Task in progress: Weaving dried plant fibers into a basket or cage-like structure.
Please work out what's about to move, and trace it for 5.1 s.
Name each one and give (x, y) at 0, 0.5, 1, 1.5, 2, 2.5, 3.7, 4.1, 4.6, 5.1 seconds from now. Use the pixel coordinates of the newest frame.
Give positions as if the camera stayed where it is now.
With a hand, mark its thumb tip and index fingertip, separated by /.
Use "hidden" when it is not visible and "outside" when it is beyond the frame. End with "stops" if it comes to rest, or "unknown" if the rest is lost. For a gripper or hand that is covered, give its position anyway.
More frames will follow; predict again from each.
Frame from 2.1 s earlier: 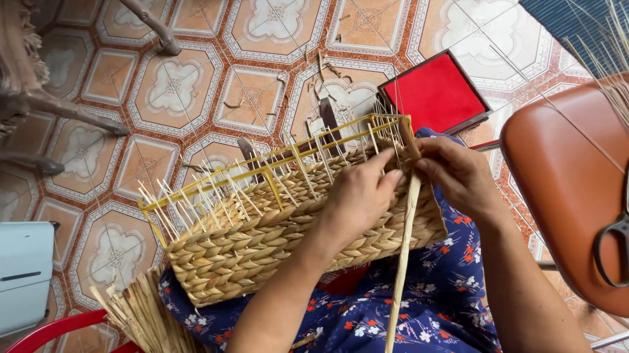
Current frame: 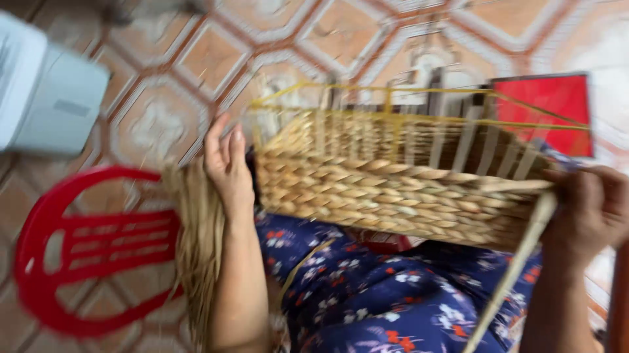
woven basket with yellow wire frame: (403, 172) (411, 173) (418, 175) (380, 165) (393, 162) (400, 164) (396, 156) (406, 157) (397, 158) (403, 156)
pale dried fiber strand: (511, 270) (525, 278) (538, 286) (483, 282) (497, 265) (495, 267) (541, 132) (435, 137) (421, 148) (412, 150)
tan dried fiber strand: hidden (204, 238) (217, 184) (371, 200) (360, 200) (383, 173) hidden (396, 256) (429, 236) (397, 209)
left hand: (233, 133)/(222, 116) (216, 214)/(213, 211) (219, 189)/(214, 181) (476, 207)/(496, 179) (536, 179)/(529, 174) (527, 192)/(522, 176) (514, 164)/(515, 161) (519, 181)/(517, 150) (467, 175)/(458, 173) (503, 206)/(497, 174)

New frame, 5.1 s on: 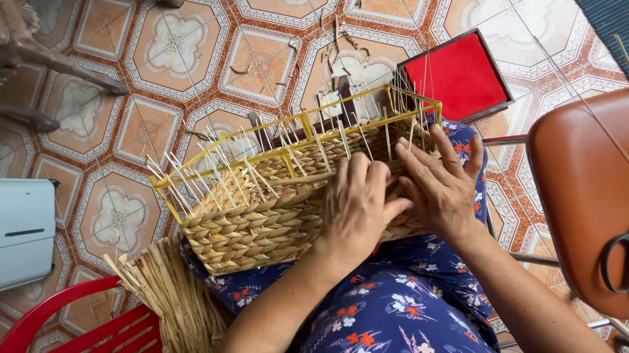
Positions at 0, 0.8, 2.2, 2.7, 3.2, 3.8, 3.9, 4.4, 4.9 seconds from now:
woven basket with yellow wire frame: (303, 186) (297, 184) (303, 184) (307, 185) (308, 184) (309, 184) (308, 184) (309, 182) (315, 180)
pale dried fiber strand: (305, 179) (370, 170) hidden (380, 184) (369, 176) (348, 130) (360, 112) (359, 142) (357, 172)
tan dried fiber strand: (311, 240) (213, 223) (237, 225) (221, 234) hidden hidden hidden (334, 257) (340, 251)
left hand: (404, 198)/(383, 174) (382, 184)/(366, 174) (378, 181)/(369, 153) (370, 195)/(359, 170) (357, 185)/(364, 176) (344, 156)/(366, 150) (361, 161)/(373, 149) (354, 164)/(365, 152) (342, 179)/(345, 162)
right hand: (402, 175)/(400, 146) (391, 169)/(390, 153) (392, 165)/(381, 150) (395, 157)/(399, 152) (433, 148)/(415, 145) (386, 164)/(383, 152) (389, 160)/(385, 149) (377, 166)/(369, 158) (387, 152)/(391, 149)

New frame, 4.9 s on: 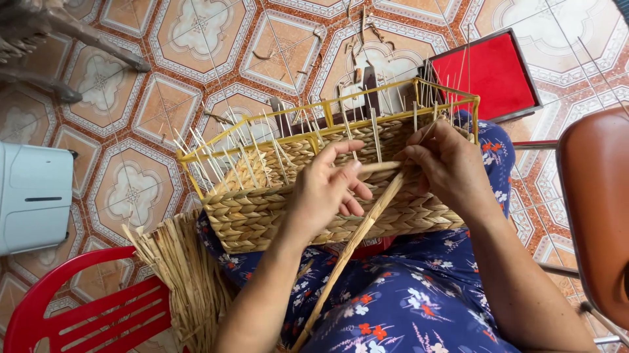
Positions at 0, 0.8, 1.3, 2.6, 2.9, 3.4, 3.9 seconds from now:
pale dried fiber strand: (378, 167) (369, 190) (363, 205) (365, 176) (341, 172) (381, 130) (346, 166)
tan dried fiber strand: (354, 245) (293, 247) (429, 176) (218, 216) (196, 231) (235, 250) (251, 251)
left hand: (363, 172)/(367, 156) (349, 169)/(359, 174) (385, 163)/(388, 165) (358, 183)/(363, 169) (334, 181)/(346, 166) (377, 172)/(375, 168) (346, 175)/(335, 165)
right hand: (411, 148)/(415, 145) (395, 176)/(390, 153) (406, 156)/(397, 131) (426, 140)/(417, 143) (373, 176)/(370, 157) (385, 158)/(378, 155) (368, 162)/(368, 157)

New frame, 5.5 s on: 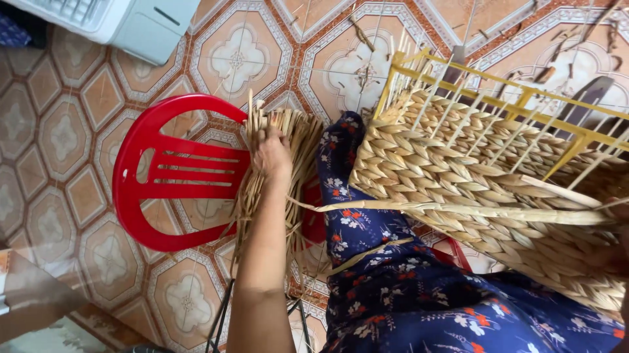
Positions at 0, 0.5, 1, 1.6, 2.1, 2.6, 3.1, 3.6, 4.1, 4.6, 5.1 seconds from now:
woven basket with yellow wire frame: (496, 181) (542, 199) (566, 203) (559, 201) (569, 200) (573, 202) (567, 201) (571, 202) (571, 205) stops
tan dried fiber strand: (452, 211) (479, 224) (433, 230) (462, 177) (459, 151) (455, 120) outside (428, 159) (450, 133) (449, 138) (556, 244)
tan dried fiber strand: (267, 147) (230, 54) (408, 173) (394, 143) (368, 187) (350, 188) (509, 218) (492, 231) (483, 175) (473, 115) (624, 68)
left hand: (285, 139)/(280, 135) (239, 77)/(238, 54) (608, 238)/(617, 224) (583, 233)/(577, 219) (547, 279)/(614, 216) (544, 209)/(546, 199) (573, 198)/(571, 191) (513, 189)/(498, 178) (508, 197)/(524, 180) (592, 252)/(582, 229) (511, 173)/(533, 146)
right hand: (622, 229)/(619, 208) outside (613, 238)/(628, 237) (597, 275)/(612, 277) outside/(625, 201) (570, 225)/(598, 200) (611, 210)/(616, 204) (581, 202)/(590, 201) outside/(622, 216) (563, 199)/(572, 189) (590, 204)/(608, 185)

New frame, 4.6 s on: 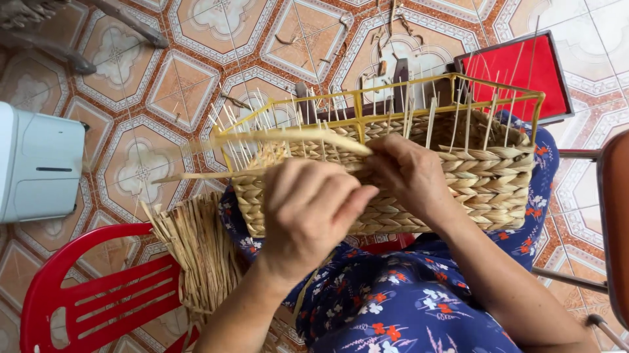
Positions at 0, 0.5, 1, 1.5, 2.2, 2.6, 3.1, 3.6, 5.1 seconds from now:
woven basket with yellow wire frame: (381, 159) (382, 160) (378, 159) (380, 156) (370, 157) (370, 157) (384, 154) (389, 164) (396, 157)
tan dried fiber strand: (231, 175) (336, 206) (326, 251) (321, 247) (329, 233) (329, 233) (329, 233) (329, 233) (305, 198)
tan dried fiber strand: (285, 135) (338, 63) (373, 58) (408, 93) (329, 140) (315, 152) (264, 178) (264, 178) (353, 184)
left hand: (375, 193)/(353, 184) (337, 159)/(342, 132) (352, 146)/(357, 128) (337, 138)/(339, 136) (307, 158)/(312, 154) (292, 173)/(297, 170) (214, 201)/(216, 177) (274, 244)/(259, 226) (288, 157)/(333, 164)
right hand: (370, 160)/(371, 150) (381, 155)/(375, 139) (365, 169)/(364, 157) (378, 169)/(367, 147) (503, 154)/(494, 145) (502, 156)/(492, 148) (540, 146)/(555, 123) (533, 155)/(546, 136) (371, 173)/(370, 161)

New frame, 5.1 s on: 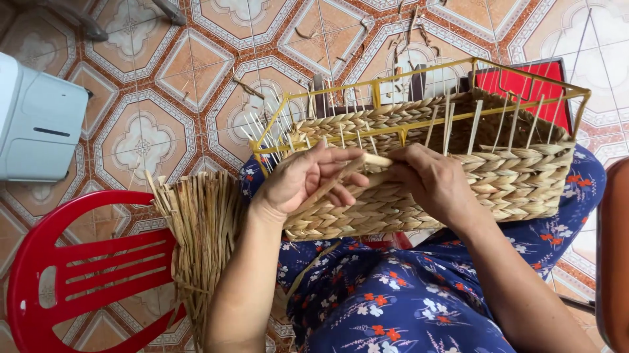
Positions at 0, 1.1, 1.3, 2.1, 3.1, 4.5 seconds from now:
tan dried fiber strand: (334, 181) (284, 184) (264, 225) (324, 214) (272, 210) (331, 123)
tan dried fiber strand: (369, 181) (342, 243) (384, 191) hidden (361, 197) (362, 186)
left hand: (317, 142)/(359, 155) (342, 186)/(346, 178) (385, 221)/(369, 170) (353, 162)/(373, 149) (360, 199)/(354, 170) (348, 172)/(349, 146)
right hand: (394, 170)/(394, 158) (393, 161)/(393, 158) (391, 158)/(395, 158) (388, 165)/(388, 155) (384, 155)/(383, 155) (378, 161)/(377, 155)

